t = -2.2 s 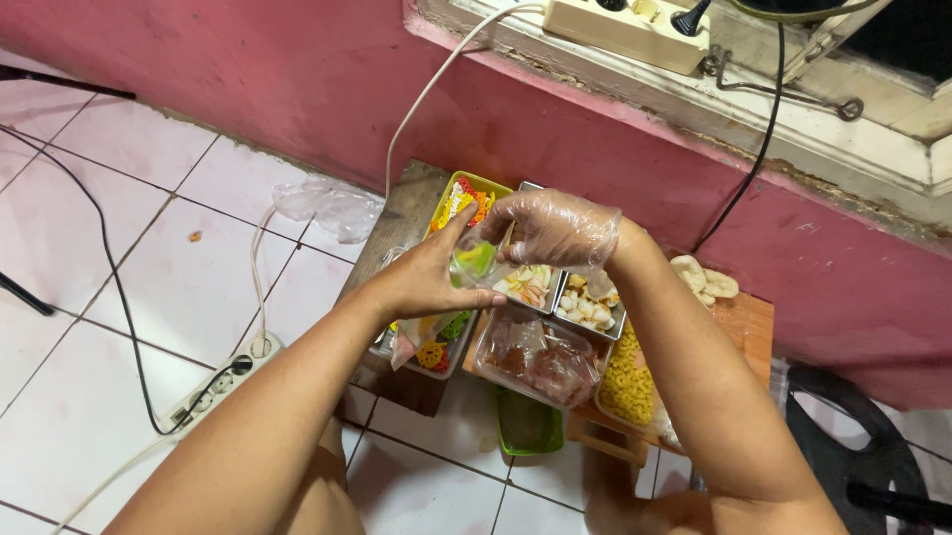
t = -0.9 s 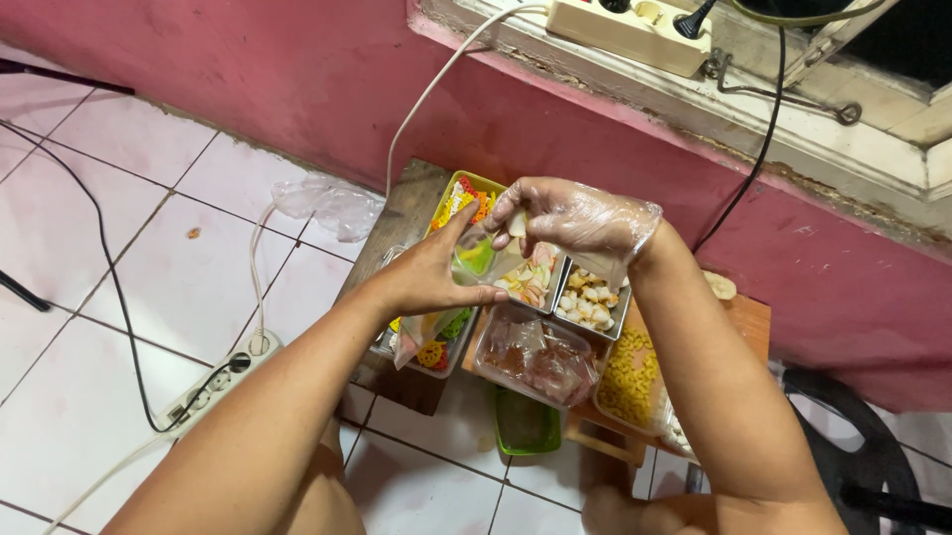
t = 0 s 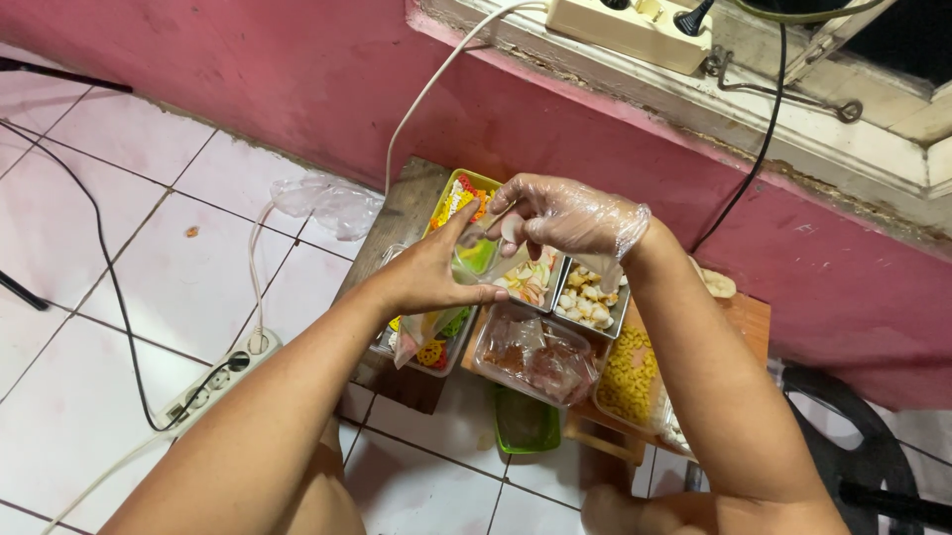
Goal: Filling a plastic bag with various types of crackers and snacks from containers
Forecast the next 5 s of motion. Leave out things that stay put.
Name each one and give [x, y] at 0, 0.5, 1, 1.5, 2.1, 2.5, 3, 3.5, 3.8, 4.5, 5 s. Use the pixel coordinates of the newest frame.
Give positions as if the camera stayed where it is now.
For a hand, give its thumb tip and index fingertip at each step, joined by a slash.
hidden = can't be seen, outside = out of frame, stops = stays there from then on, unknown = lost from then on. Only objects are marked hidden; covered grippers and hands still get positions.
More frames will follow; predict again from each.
clear plastic bag of mixed crackers: [474, 259] [475, 257] [472, 257] [467, 251] [463, 249] [474, 248] [466, 245] [472, 249] [471, 252] [457, 259] [495, 277]
thin pale cracker: hidden hidden hidden hidden [537, 208] [498, 216] hidden hidden hidden hidden hidden
left hand: [506, 296]/[476, 202] [508, 299]/[476, 202] [506, 297]/[475, 203] [497, 293]/[464, 198] [489, 293]/[456, 195] [503, 293]/[472, 189] [494, 292]/[462, 191] [502, 289]/[469, 191] [501, 292]/[471, 195] [490, 306]/[457, 199] [511, 339]/[492, 216]
right hand: [522, 233]/[493, 211] [523, 231]/[490, 212] [500, 236]/[487, 223] [537, 251]/[527, 244] [529, 220]/[531, 209] [504, 220]/[495, 213] [604, 277]/[592, 256] [593, 291]/[588, 263] [590, 286]/[587, 267] [587, 272]/[595, 255] [590, 258]/[595, 227]

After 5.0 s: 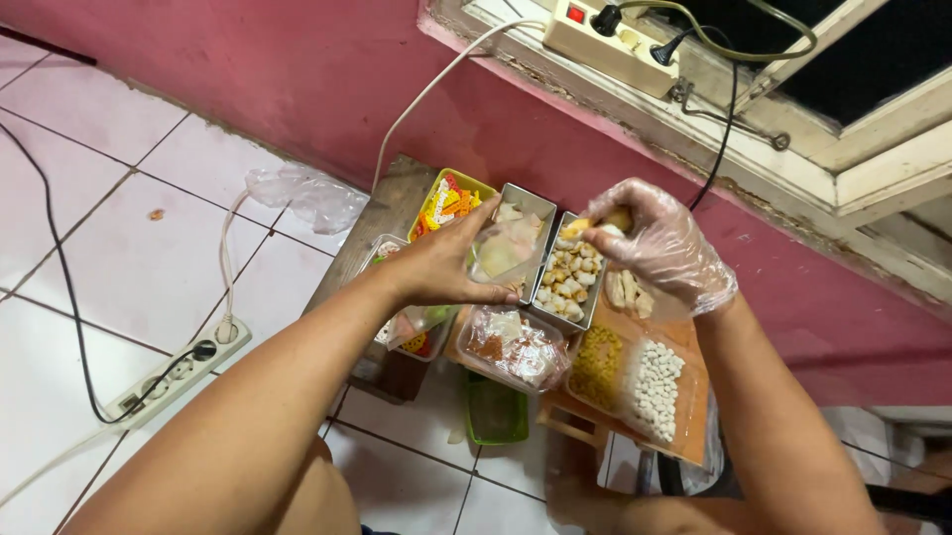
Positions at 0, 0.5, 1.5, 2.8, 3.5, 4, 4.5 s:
clear plastic bag of mixed crackers: [501, 253] [532, 294] [519, 226] [509, 233] [526, 256] [532, 266] [560, 287]
handful of white and brown puffs: [592, 229] [591, 275] hidden hidden hidden hidden hidden
large beige oval cracker: hidden hidden [694, 288] hidden [633, 226] [548, 271] hidden
left hand: [516, 307]/[498, 200] [555, 357]/[546, 233] [551, 289]/[521, 145] [532, 280]/[516, 171] [540, 313]/[535, 190] [554, 324]/[546, 195] [540, 318]/[532, 197]
right hand: [586, 239]/[591, 211] [561, 274]/[569, 261] [681, 215]/[684, 204] [656, 299]/[647, 282] [649, 249]/[678, 220] [568, 293]/[573, 270] [586, 288]/[576, 282]

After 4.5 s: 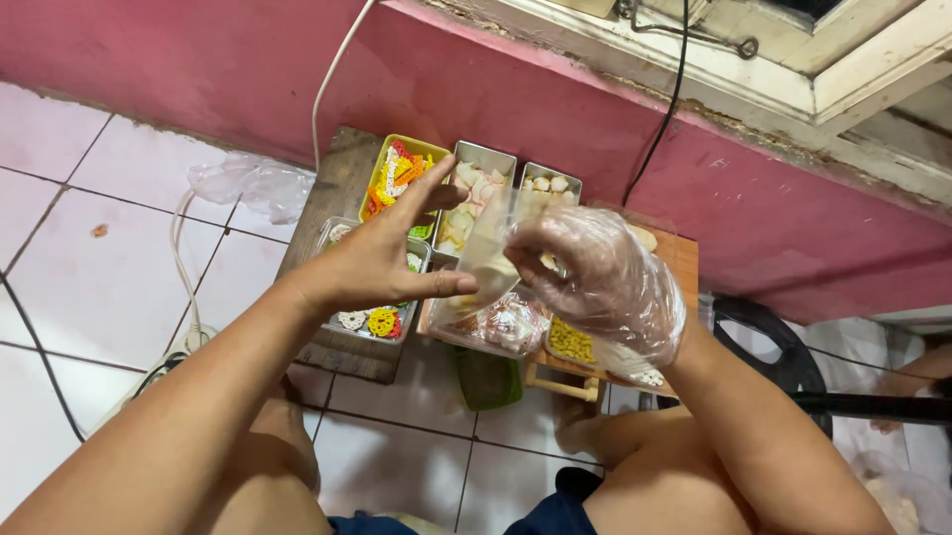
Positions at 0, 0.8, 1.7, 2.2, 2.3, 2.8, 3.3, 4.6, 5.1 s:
clear plastic bag of mixed crackers: [485, 259] [431, 320] [391, 297] [391, 299] [391, 299] [391, 302] [407, 308] [440, 288] [460, 277]
small brown seasoning packet: hidden hidden hidden hidden hidden [475, 286] [518, 219] [448, 275] hidden
left hand: [472, 295]/[449, 158] [439, 278]/[465, 244] [384, 233]/[388, 236] [386, 239]/[387, 242] [387, 238]/[388, 241] [382, 238]/[380, 241] [400, 233]/[395, 238] [459, 207]/[439, 226] [413, 179]/[409, 188]
right hand: [515, 255]/[501, 251] [464, 352]/[440, 342] [466, 303]/[465, 299] [479, 291]/[478, 294] [483, 287]/[482, 291] [483, 291]/[483, 289] [513, 240]/[522, 222] [467, 298]/[464, 292] [512, 266]/[520, 274]

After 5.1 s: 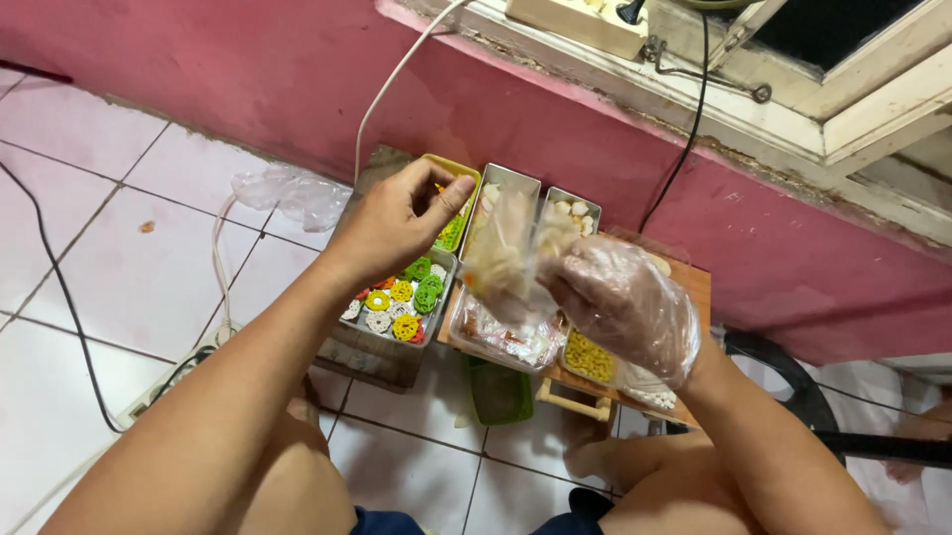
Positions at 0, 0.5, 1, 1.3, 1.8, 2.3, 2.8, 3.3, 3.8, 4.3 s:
clear plastic bag of mixed crackers: [503, 270] [501, 278] [499, 299] [487, 322] [476, 385] [457, 389] [439, 380] [443, 386] [445, 386] [446, 395]
left hand: [467, 182]/[459, 192] [504, 227]/[489, 210] [476, 253]/[463, 268] [491, 260]/[451, 284] [450, 291]/[438, 283] [422, 305]/[424, 289] [402, 310]/[408, 290] [382, 300]/[387, 274] [388, 296]/[396, 269] [315, 273]/[327, 229]
right hand: [550, 263]/[557, 271] [533, 286]/[538, 290] [530, 294]/[522, 292] [540, 322]/[534, 323] [498, 386]/[503, 380] [466, 399]/[467, 390] [428, 387]/[441, 384] [432, 409]/[451, 398] [437, 387]/[452, 386] [444, 383]/[442, 366]

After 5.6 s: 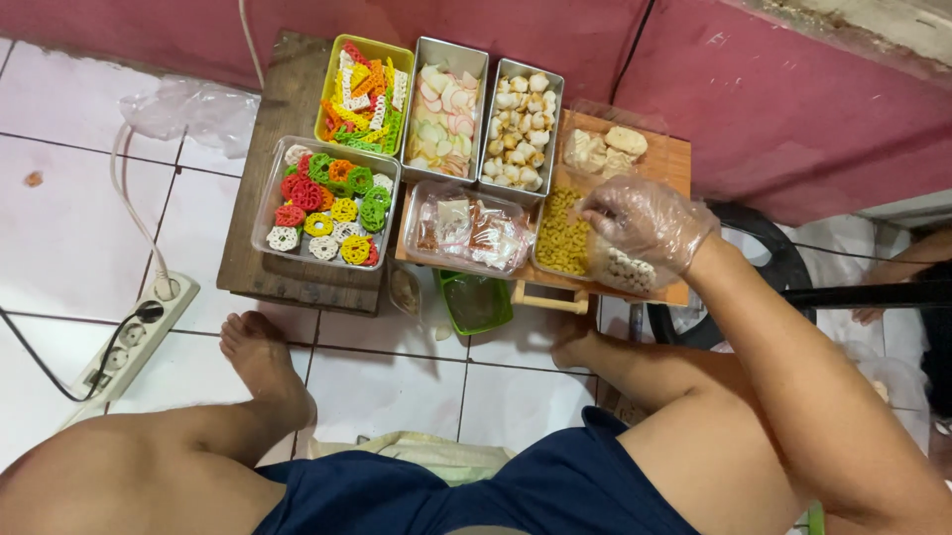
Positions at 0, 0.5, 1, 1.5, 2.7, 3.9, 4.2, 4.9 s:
empty clear plastic bag: hidden hidden hidden hidden [486, 278] [505, 212] [498, 211] [440, 202]
left hand: [181, 300]/[198, 272] [285, 339]/[279, 207] [243, 317]/[242, 245] [298, 308]/[286, 255] [460, 296]/[480, 260] [486, 190]/[503, 162] [481, 181]/[501, 169] [425, 182]/[431, 177]
right hand: [589, 209]/[592, 218] [485, 369]/[473, 347] [477, 309]/[481, 308] [501, 295]/[516, 281] [508, 221]/[474, 203] [521, 200]/[520, 202] [536, 170]/[526, 183] [479, 302]/[475, 302]

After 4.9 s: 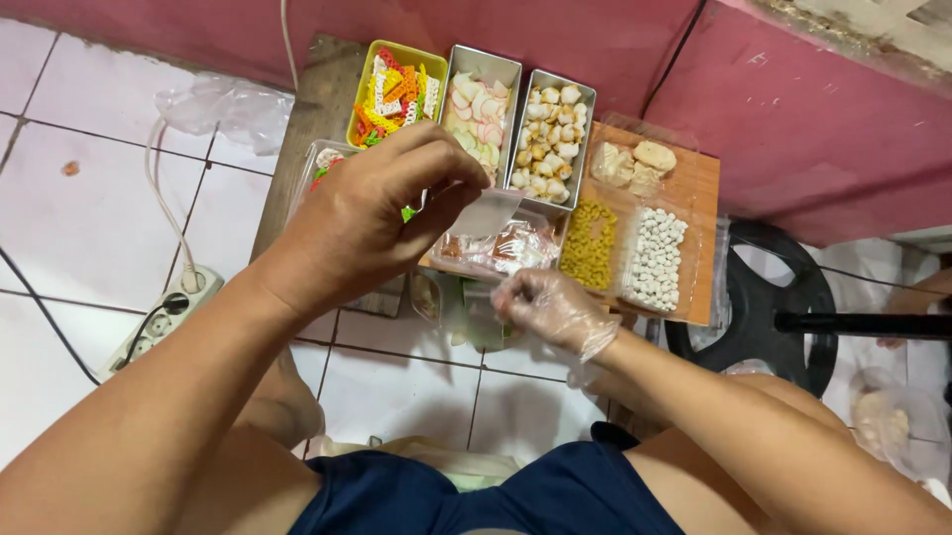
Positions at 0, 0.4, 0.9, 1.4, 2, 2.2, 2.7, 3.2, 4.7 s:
empty clear plastic bag: [483, 213] [459, 228] [437, 213] [465, 224] [511, 211] [515, 206] [505, 201] [508, 197] [512, 229]
empty clear plastic bag: [483, 314] [535, 403] [516, 399] hidden hidden hidden hidden hidden hidden
left hand: [469, 192]/[477, 188] [443, 199]/[449, 199] [431, 187]/[432, 184] [443, 200]/[469, 155] [486, 182]/[505, 153] [493, 189]/[511, 176] [514, 239]/[513, 157] [512, 219]/[517, 163] [529, 244]/[525, 206]
right hand: [503, 308]/[499, 307] [546, 364]/[543, 366] [502, 347]/[492, 346] [555, 232]/[558, 197] [547, 215]/[543, 208] [544, 212]/[541, 209] [527, 212]/[528, 208] [527, 218]/[524, 204] [518, 196]/[534, 239]

